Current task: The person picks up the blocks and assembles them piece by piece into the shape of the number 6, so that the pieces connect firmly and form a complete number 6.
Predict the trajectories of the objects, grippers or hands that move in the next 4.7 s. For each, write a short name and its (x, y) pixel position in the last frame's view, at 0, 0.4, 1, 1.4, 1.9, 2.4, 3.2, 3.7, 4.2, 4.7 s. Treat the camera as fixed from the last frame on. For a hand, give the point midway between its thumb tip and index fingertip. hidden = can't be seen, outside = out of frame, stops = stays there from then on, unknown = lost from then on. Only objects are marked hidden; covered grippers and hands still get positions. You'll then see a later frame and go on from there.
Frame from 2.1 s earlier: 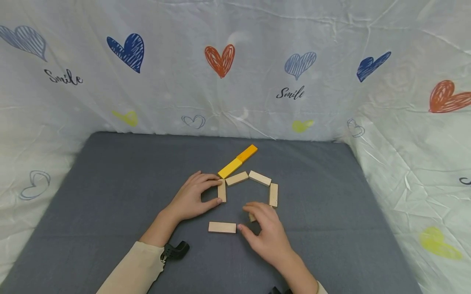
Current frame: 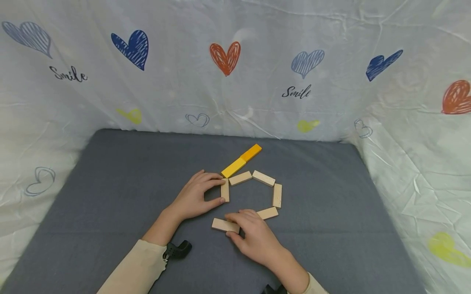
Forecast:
light wooden block: (226, 225) (227, 224) (231, 218) (234, 215) (236, 212) stops
right hand: (222, 227) (224, 225) (228, 218) (231, 215) (234, 212) stops

